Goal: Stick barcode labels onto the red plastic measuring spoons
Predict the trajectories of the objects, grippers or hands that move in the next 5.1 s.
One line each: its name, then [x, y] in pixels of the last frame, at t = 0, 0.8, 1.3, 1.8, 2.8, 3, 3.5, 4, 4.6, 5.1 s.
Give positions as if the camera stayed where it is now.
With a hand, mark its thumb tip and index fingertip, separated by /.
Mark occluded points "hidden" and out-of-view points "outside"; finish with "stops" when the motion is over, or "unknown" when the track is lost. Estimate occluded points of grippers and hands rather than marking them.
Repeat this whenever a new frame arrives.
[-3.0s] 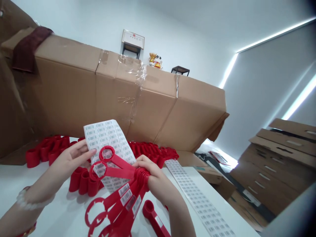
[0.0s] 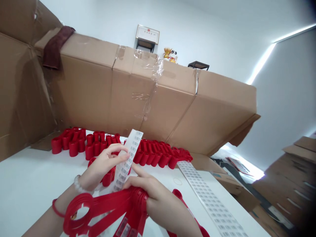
bunch of red plastic measuring spoons: [129, 208] [142, 202] [142, 206] [132, 203] [123, 212] [125, 208] [127, 206] [135, 207] stops
barcode label sheet: [126, 165] [127, 172] [123, 172] [120, 178] [112, 187] [116, 181] [118, 179] [126, 170] stops
small barcode label: hidden hidden hidden hidden hidden [123, 158] [121, 152] [125, 192] [125, 197] [125, 197]
left hand: [131, 152]/[130, 153] [132, 158]/[118, 134] unknown
right hand: [144, 199]/[119, 198] [149, 187]/[136, 189] [148, 193]/[132, 191] [149, 194]/[130, 189] [139, 200]/[122, 199] [141, 199]/[123, 194] [144, 196]/[129, 197] [153, 192]/[133, 190] [151, 194]/[133, 194] [151, 194]/[133, 195]

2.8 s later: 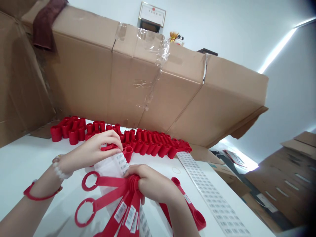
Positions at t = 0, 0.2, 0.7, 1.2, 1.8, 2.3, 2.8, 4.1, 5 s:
bunch of red plastic measuring spoons: [124, 197] [126, 194] [128, 192] [136, 194] [136, 196] [136, 196] [137, 195] [137, 192] [133, 196]
barcode label sheet: [113, 174] [117, 169] [119, 167] [127, 159] [127, 160] [128, 159] [128, 158] [127, 161] [110, 158]
small barcode label: hidden [124, 146] [122, 139] [126, 180] [126, 184] [126, 184] [127, 183] [125, 188] [118, 202]
left hand: [123, 148]/[122, 152] [123, 149]/[128, 142] [121, 137]/[122, 139] [129, 174]/[133, 172] [124, 176]/[119, 178] [125, 177]/[118, 178] [126, 176]/[121, 178] [124, 151]/[130, 148] [111, 126]/[122, 141]
right hand: [140, 187]/[123, 186] [142, 186]/[124, 181] [146, 184]/[130, 184] [154, 180]/[134, 177] [153, 182]/[134, 182] [153, 182]/[134, 182] [153, 180]/[133, 178] [151, 179]/[132, 177] [141, 180]/[122, 182]

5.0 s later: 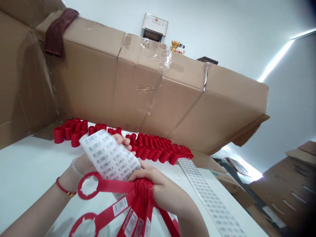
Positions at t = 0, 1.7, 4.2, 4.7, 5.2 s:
bunch of red plastic measuring spoons: [134, 201] [143, 194] [140, 178] [154, 193] [148, 197]
barcode label sheet: [113, 161] [136, 150] [141, 152] [143, 164] [135, 168]
small barcode label: [120, 206] [130, 188] [135, 164] [143, 190] [135, 197]
left hand: [115, 130]/[125, 145] [128, 141]/[127, 139] unknown
right hand: [142, 185]/[124, 186] [150, 178]/[136, 175] [153, 166]/[143, 158] [158, 175]/[148, 173] [155, 184]/[141, 181]

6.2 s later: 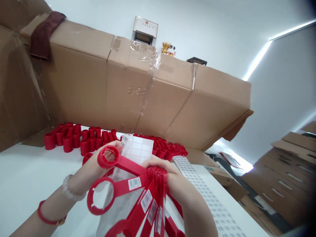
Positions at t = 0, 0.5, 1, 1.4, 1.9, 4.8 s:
bunch of red plastic measuring spoons: [146, 190] [135, 200] [137, 195] [137, 190] [141, 191] [144, 182]
barcode label sheet: [131, 166] [124, 170] [125, 168] [132, 163] [137, 158] [140, 153]
small barcode label: [134, 184] [121, 203] [125, 195] [127, 183] [130, 183] [136, 173]
small barcode label: [125, 138] [120, 135] [116, 135] [110, 141] [134, 169] [139, 161]
right hand: [148, 173]/[140, 173] [144, 184]/[127, 188] [148, 182]/[131, 183] [154, 181]/[136, 174] [158, 182]/[139, 178] [159, 172]/[144, 169]

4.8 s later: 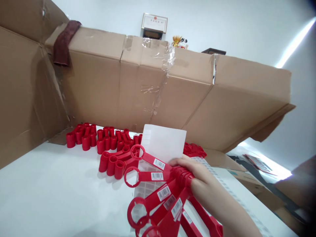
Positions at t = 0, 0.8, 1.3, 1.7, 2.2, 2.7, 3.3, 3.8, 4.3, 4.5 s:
bunch of red plastic measuring spoons: [167, 187] [159, 187] [170, 194] [175, 191] [181, 189] [184, 198] [179, 200] [178, 195] [170, 200] [171, 201]
barcode label sheet: [160, 155] [153, 156] [159, 160] [163, 158] [173, 153] [161, 171] [155, 172] [158, 169] [155, 160] [155, 160]
small barcode label: [157, 176] [149, 178] [157, 185] [163, 190] hidden hidden hidden hidden hidden hidden
small barcode label: [159, 164] [151, 166] [159, 171] [162, 175] [175, 186] [177, 208] [173, 216] [171, 203] [159, 201] [160, 203]
small barcode label: hidden hidden hidden hidden hidden hidden [137, 137] [125, 136] [159, 172] [159, 178]
right hand: [182, 176]/[166, 173] [177, 178]/[158, 171] [188, 185]/[167, 178] [192, 184]/[172, 176] [190, 171]/[180, 166] [189, 183]/[176, 182] [181, 184]/[171, 185] [185, 179]/[172, 176] [187, 188]/[165, 181] [188, 191]/[163, 182]

